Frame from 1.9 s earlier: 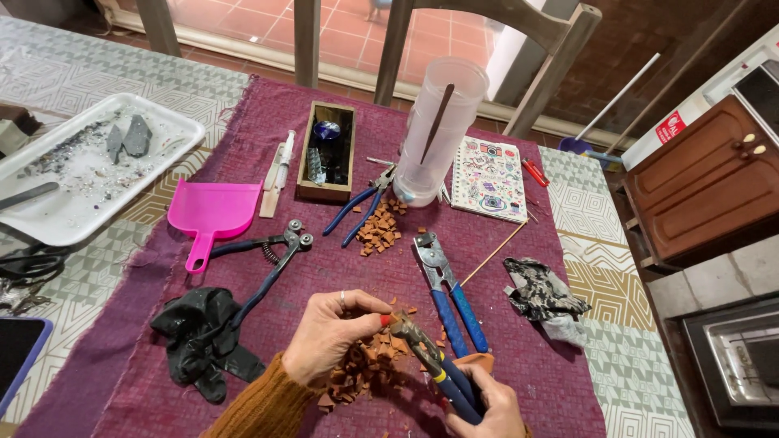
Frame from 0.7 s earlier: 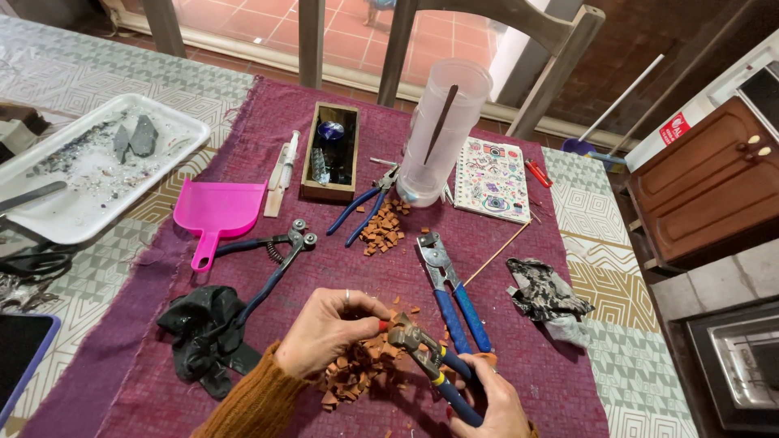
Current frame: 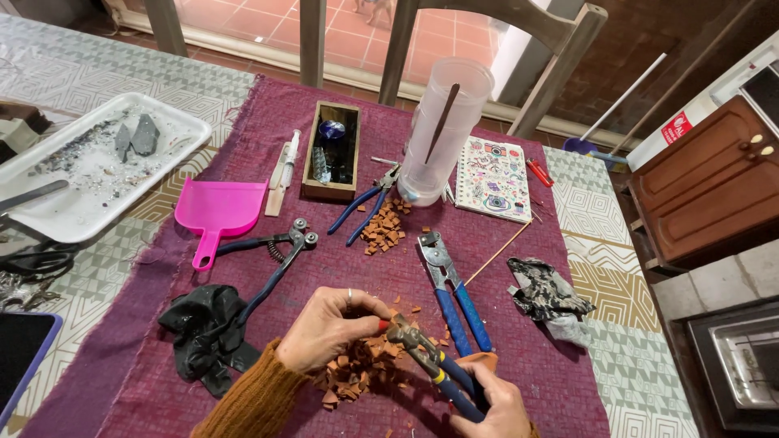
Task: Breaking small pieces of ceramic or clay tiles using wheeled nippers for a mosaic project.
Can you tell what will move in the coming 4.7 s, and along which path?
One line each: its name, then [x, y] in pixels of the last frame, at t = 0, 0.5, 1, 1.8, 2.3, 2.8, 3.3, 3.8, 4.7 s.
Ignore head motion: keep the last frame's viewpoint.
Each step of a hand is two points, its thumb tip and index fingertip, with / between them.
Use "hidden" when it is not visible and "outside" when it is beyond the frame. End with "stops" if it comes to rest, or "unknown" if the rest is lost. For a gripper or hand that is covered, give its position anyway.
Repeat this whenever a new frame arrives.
nippers with navy and yellow handles: [438, 369] [448, 363] [439, 368] [469, 350] [502, 341] [517, 339] [519, 337] [503, 343] [454, 367]
small terracotta shard: hidden hidden hidden hidden hidden [408, 341] [386, 321] [394, 306] [404, 319]
left hand: [379, 323]/[391, 319] [379, 317]/[391, 306] [387, 322]/[386, 312] [376, 311]/[389, 304] [378, 254]/[383, 244] [391, 357]/[398, 337] [374, 324]/[379, 305] [388, 311]/[391, 288] [394, 315]/[400, 309]
right hand: [456, 411]/[453, 371] [463, 406]/[462, 359] [458, 412]/[457, 356] [470, 395]/[470, 360] [485, 384]/[492, 354] [498, 384]/[505, 352] [498, 382]/[505, 350] [487, 388]/[496, 352] [465, 412]/[465, 359]

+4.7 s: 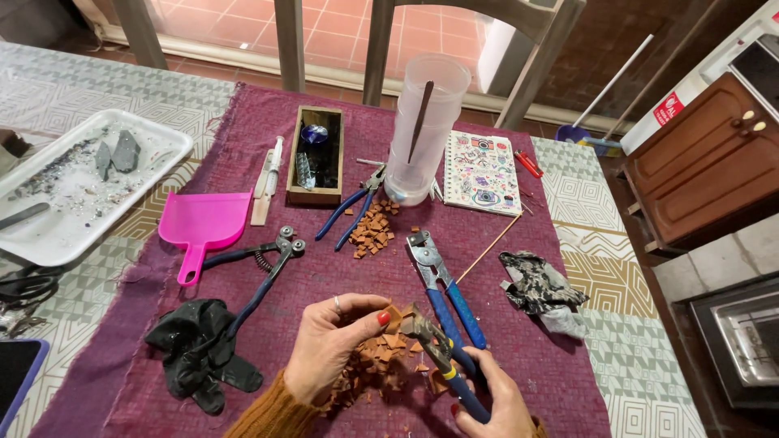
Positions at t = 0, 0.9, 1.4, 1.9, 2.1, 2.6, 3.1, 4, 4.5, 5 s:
nippers with navy and yellow handles: [449, 363] [444, 368] [449, 365] [451, 360] [456, 359] [555, 338] [590, 336] [552, 344] [544, 347] [545, 346]
small terracotta shard: [393, 318] [398, 321] [399, 315] [389, 312] [380, 306] hidden hidden hidden hidden hidden
pile of terracotta fragments: [375, 363] [375, 363] [375, 363] [375, 363] [375, 363] [375, 363] [375, 363] [375, 363] [357, 348] [365, 334]
left hand: [382, 314]/[389, 308] [387, 328]/[396, 313] [384, 320]/[393, 310] [374, 309]/[385, 302] [370, 302]/[374, 298] [390, 251]/[391, 248] [397, 232]/[404, 229] [344, 331]/[350, 307] outside/[407, 378] [378, 395]/[389, 354]
right hand: [462, 407]/[459, 355] [457, 410]/[452, 368] [461, 407]/[448, 370] [463, 400]/[459, 362] [461, 399]/[459, 361] [519, 365]/[531, 333] [546, 364]/[560, 333] [516, 370]/[532, 338] [510, 375]/[525, 343] [512, 375]/[526, 340]

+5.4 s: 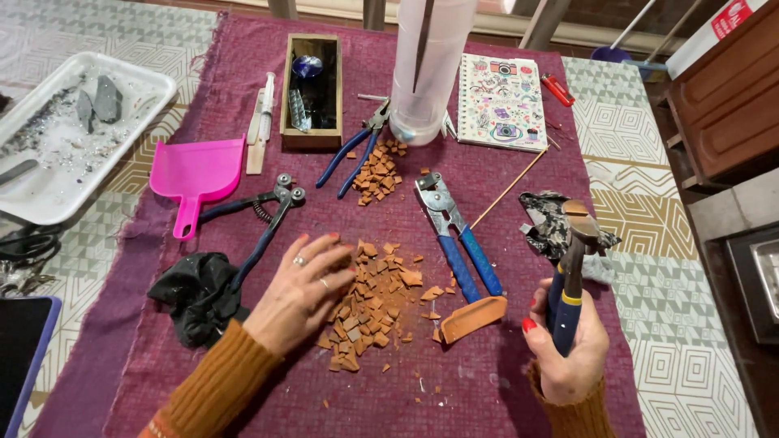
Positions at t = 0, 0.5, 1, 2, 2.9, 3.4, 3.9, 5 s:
nippers with navy and yellow handles: [570, 293] [567, 292] [564, 291] [476, 303] [459, 298] [461, 299] [460, 301] [470, 306]
large curved terracotta piece: [473, 318] [473, 318] [473, 318] [402, 267] [407, 274] [425, 304] stops
pile of terracotta fragments: [371, 301] [371, 297] [379, 302] [383, 314] stops
left hand: [345, 300]/[353, 281] [354, 287]/[355, 266] [370, 294]/[376, 274] [401, 268]/[393, 229] [403, 265]/[405, 250] [401, 263]/[405, 250] [407, 272]/[407, 250] [399, 273]/[405, 247]
right hand: [530, 325]/[547, 285] [529, 323]/[546, 284] [527, 323]/[544, 286] [477, 346]/[484, 294] [470, 342]/[474, 307] [467, 344]/[475, 290] [469, 344]/[473, 313] [469, 347]/[472, 298]

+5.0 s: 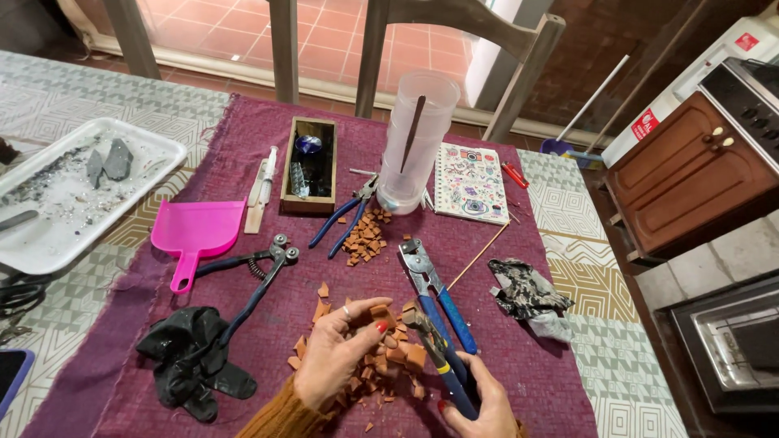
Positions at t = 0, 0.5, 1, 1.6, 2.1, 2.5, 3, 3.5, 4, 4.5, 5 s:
right hand: [446, 404]/[448, 355] [442, 412]/[441, 356] [443, 409]/[442, 366] [444, 408]/[446, 359] [453, 409]/[448, 356] [447, 416]/[444, 366] [448, 417]/[442, 372] [448, 411]/[442, 380] [450, 403]/[451, 362] [451, 408]/[451, 356] [450, 411]/[446, 358]

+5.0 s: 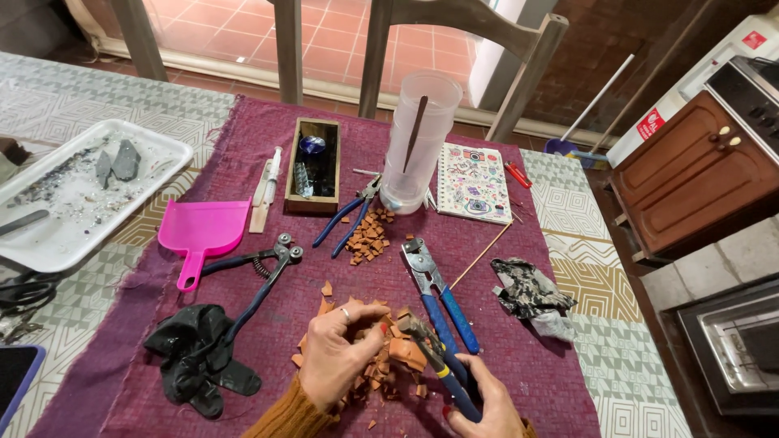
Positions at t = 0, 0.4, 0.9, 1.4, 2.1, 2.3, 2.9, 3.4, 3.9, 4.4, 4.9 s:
nippers with navy and yellow handles: [443, 365] [438, 369] [438, 369] [438, 369] [438, 372] [438, 373] [435, 371] [434, 356] [452, 343] [448, 349] [441, 362]
left hand: [381, 329]/[386, 314] [385, 331]/[392, 315] [385, 335]/[394, 312] [393, 332]/[392, 311] [394, 337]/[392, 311] [393, 337]/[392, 309] [392, 339]/[392, 309] [389, 324]/[391, 304] [374, 249]/[362, 217] [374, 305]/[370, 291] [382, 325]/[380, 309]
right hand: [452, 410]/[449, 357] [451, 415]/[444, 368] [449, 413]/[442, 374] [449, 418]/[434, 386] [449, 422]/[436, 386] [450, 421]/[437, 387] [449, 418]/[436, 386] [446, 407]/[448, 360] [452, 394]/[455, 360] [450, 397]/[453, 359] [450, 408]/[447, 364]

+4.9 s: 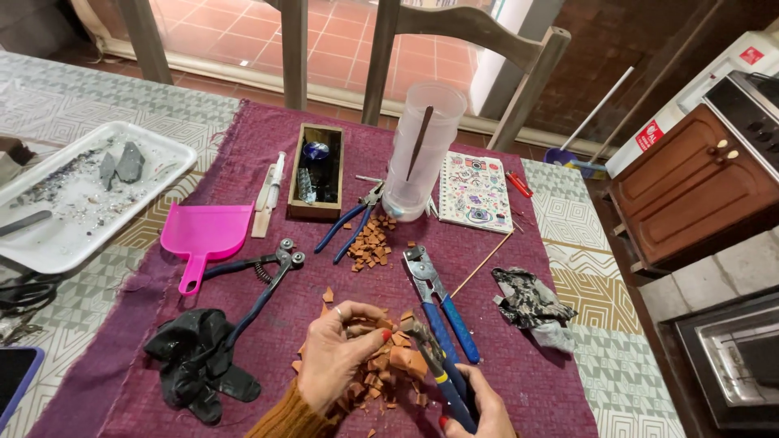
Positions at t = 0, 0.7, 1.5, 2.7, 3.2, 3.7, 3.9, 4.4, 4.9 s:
nippers with navy and yellow handles: [442, 371] [433, 376] [435, 368] [447, 369] [426, 381] [425, 390] [424, 387] [471, 347] [484, 349]
narrow terracotta strip: [388, 328] [394, 324] [395, 321] [375, 310] [376, 337] [376, 346] [375, 343] hidden hidden
left hand: [384, 333]/[382, 317] [386, 336]/[391, 321] [386, 328]/[392, 314] [368, 307]/[376, 296] [365, 341]/[370, 339] [361, 348]/[370, 343] [363, 347]/[368, 346] [365, 299]/[368, 292] [384, 319]/[388, 311]
right hand: [450, 418]/[447, 373] [443, 420]/[441, 374] [444, 408]/[448, 372] [457, 403]/[462, 362] [444, 428]/[444, 365] [445, 435]/[442, 380] [446, 425]/[440, 391] [465, 395]/[464, 369] [472, 397]/[475, 366]

